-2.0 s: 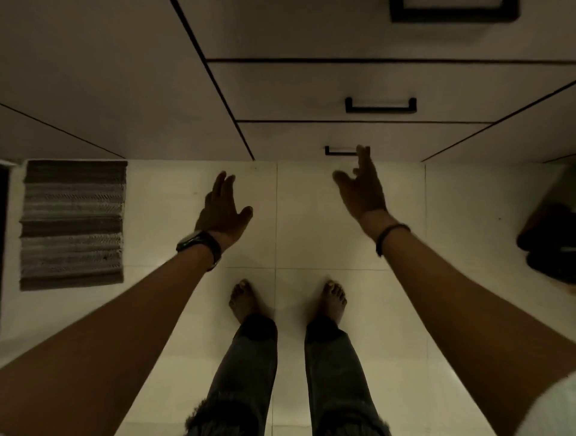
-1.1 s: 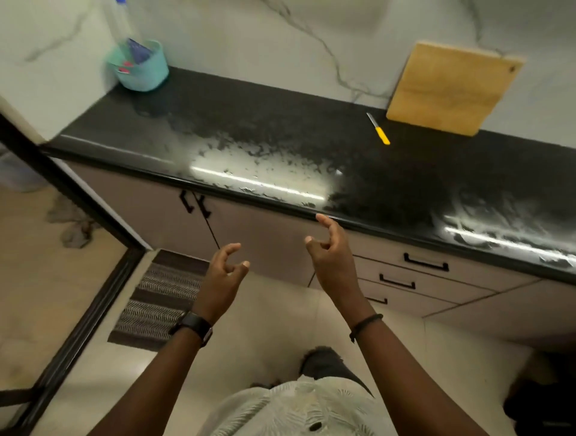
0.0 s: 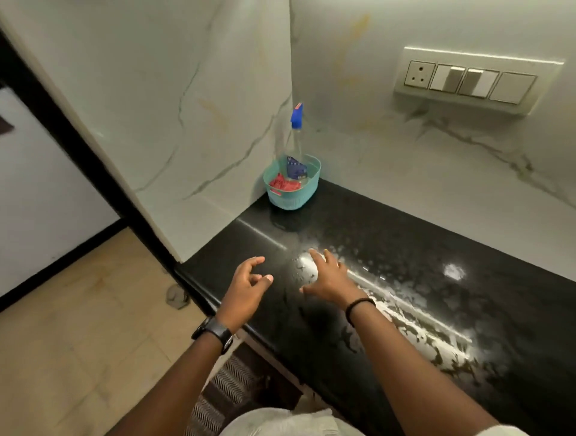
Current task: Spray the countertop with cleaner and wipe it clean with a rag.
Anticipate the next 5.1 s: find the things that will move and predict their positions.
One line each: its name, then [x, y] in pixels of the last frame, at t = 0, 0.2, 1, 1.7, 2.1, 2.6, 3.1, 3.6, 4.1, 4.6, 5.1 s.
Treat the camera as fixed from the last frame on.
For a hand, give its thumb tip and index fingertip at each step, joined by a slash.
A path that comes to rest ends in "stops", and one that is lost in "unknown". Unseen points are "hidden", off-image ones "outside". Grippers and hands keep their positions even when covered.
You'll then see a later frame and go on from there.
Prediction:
clear spray bottle with blue nozzle: [295, 148] [295, 148] [306, 136] [305, 238] [325, 291] [315, 284] [323, 289] [317, 299] [353, 300] [365, 294] [376, 281]
left hand: [270, 270]/[266, 254] [275, 210]/[272, 196] [304, 121]/[299, 117] [305, 232]/[304, 214] [251, 274]/[225, 258] [244, 280]/[221, 259] [237, 267]/[222, 256] [219, 225]/[210, 237] [239, 228]/[228, 239] [251, 232]/[237, 243] [252, 240]/[235, 248]
right hand: [300, 287]/[311, 248] [300, 272]/[314, 234] [301, 271]/[327, 237] [287, 204]/[295, 196] [292, 219]/[294, 236] [280, 222]/[286, 238] [280, 234]/[291, 249] [254, 273]/[273, 283] [300, 252]/[312, 267] [334, 230]/[340, 249] [356, 217]/[356, 238]

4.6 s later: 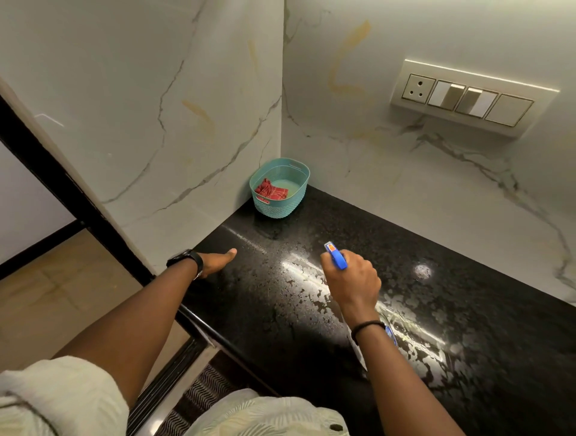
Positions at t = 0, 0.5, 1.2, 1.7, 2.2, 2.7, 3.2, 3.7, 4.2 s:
clear spray bottle with blue nozzle: [360, 315] [371, 301] [368, 340] [386, 388] [420, 393] [422, 359] [412, 321] [430, 344] [458, 417]
left hand: [238, 251]/[222, 260] [239, 258]/[218, 266] [240, 256]/[218, 265] [245, 260]/[219, 268] [250, 269]/[220, 272] [245, 263]/[218, 268] [279, 280]/[249, 262] [273, 272]/[253, 265] [274, 303]/[255, 298]
right hand: [333, 253]/[340, 274] [356, 238]/[356, 261] [316, 300]/[332, 316] [317, 362]/[336, 368] [358, 336]/[371, 353] [365, 294]/[376, 317] [401, 256]/[401, 281] [396, 281]/[404, 309] [380, 352]/[399, 373]

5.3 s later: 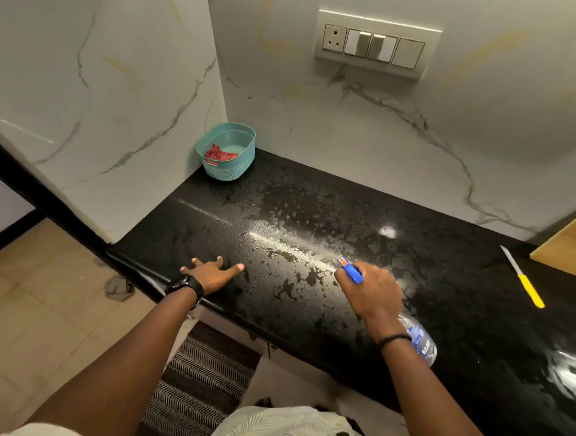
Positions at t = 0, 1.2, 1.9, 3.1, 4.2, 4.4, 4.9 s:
clear spray bottle with blue nozzle: [394, 316] [441, 307] [454, 306] [532, 349] [524, 380] [528, 397] [539, 357]
left hand: [243, 263]/[220, 259] [278, 278]/[251, 291] [286, 275]/[272, 276] [303, 333]/[286, 324] [336, 312]/[316, 330] [334, 302]/[309, 313] [369, 297]/[321, 304]
right hand: [342, 269]/[357, 288] [372, 303]/[390, 303] [392, 273]/[402, 283] [499, 275]/[487, 293] [452, 357]/[464, 365] [455, 386]/[456, 381] [472, 313]/[471, 323]

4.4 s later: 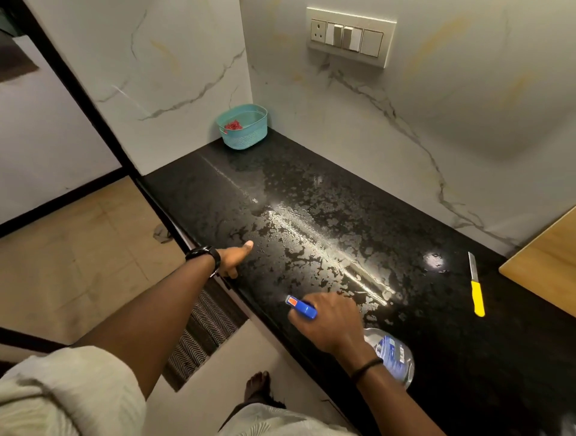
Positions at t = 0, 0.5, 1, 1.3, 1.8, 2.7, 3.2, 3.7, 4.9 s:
clear spray bottle with blue nozzle: [362, 342] [389, 316] [410, 298] [437, 310] [436, 343] [392, 375] [422, 367] [435, 344] outside
left hand: [252, 238]/[242, 249] [284, 243]/[258, 249] [285, 251]/[265, 254] [285, 252]/[263, 259] [269, 267]/[253, 276] [276, 257]/[265, 264] [290, 255]/[269, 262] [292, 260]/[271, 264] [284, 303]/[279, 308]
right hand: [294, 305]/[313, 316] [339, 261]/[348, 278] [406, 230]/[402, 252] [441, 236]/[428, 252] [422, 271]/[414, 292] [321, 335]/[340, 344] [354, 298]/[370, 312] [411, 273]/[414, 299] [434, 344]/[430, 362]

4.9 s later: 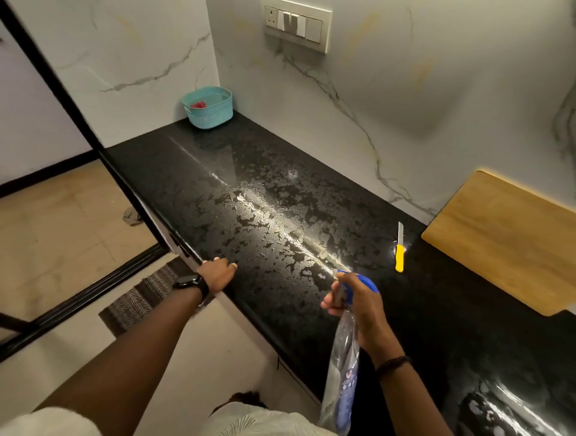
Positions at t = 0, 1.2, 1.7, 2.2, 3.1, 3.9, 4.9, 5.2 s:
clear spray bottle with blue nozzle: [344, 355] [356, 328] [375, 308] [373, 352] [435, 426] [494, 374] outside outside
left hand: [225, 259]/[224, 267] [264, 240]/[249, 247] [261, 252]/[248, 259] [245, 269]/[229, 263] [286, 285]/[275, 290] [296, 308]/[274, 296] [305, 297]/[280, 292] [310, 318]/[287, 298]
right hand: [337, 278]/[332, 290] [373, 254]/[364, 266] [404, 242]/[392, 251] [395, 276]/[387, 289] [354, 382]/[367, 380] [441, 299]/[446, 325] [344, 388]/[359, 409] [423, 420]/outside

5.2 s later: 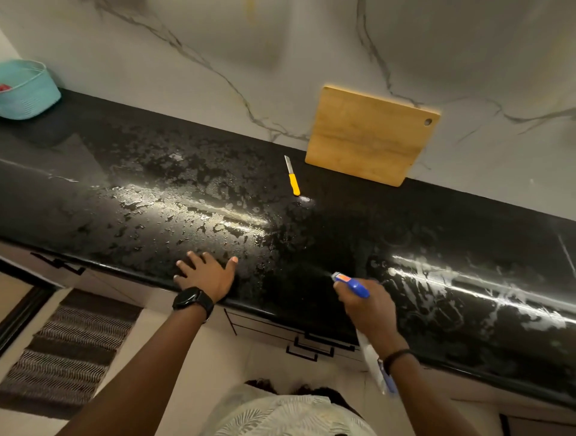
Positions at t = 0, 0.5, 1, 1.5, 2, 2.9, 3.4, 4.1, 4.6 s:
clear spray bottle with blue nozzle: [369, 337] [410, 281] [453, 276] [479, 310] [466, 335] [510, 352] [532, 283] outside [567, 410]
left hand: [237, 258]/[210, 254] [300, 277]/[280, 270] [317, 264]/[296, 277] [345, 248]/[325, 266] [353, 236]/[328, 250] [367, 274]/[347, 259] [400, 270]/[372, 273] [404, 267]/[379, 271] [394, 277]/[367, 261]
right hand: [341, 281]/[347, 303] [386, 225]/[383, 243] [430, 217]/[431, 236] [450, 238]/[446, 253] [424, 280]/[427, 297] [477, 281]/[475, 302] [511, 215]/[504, 235] [545, 250]/[539, 273] [517, 335]/[517, 355]

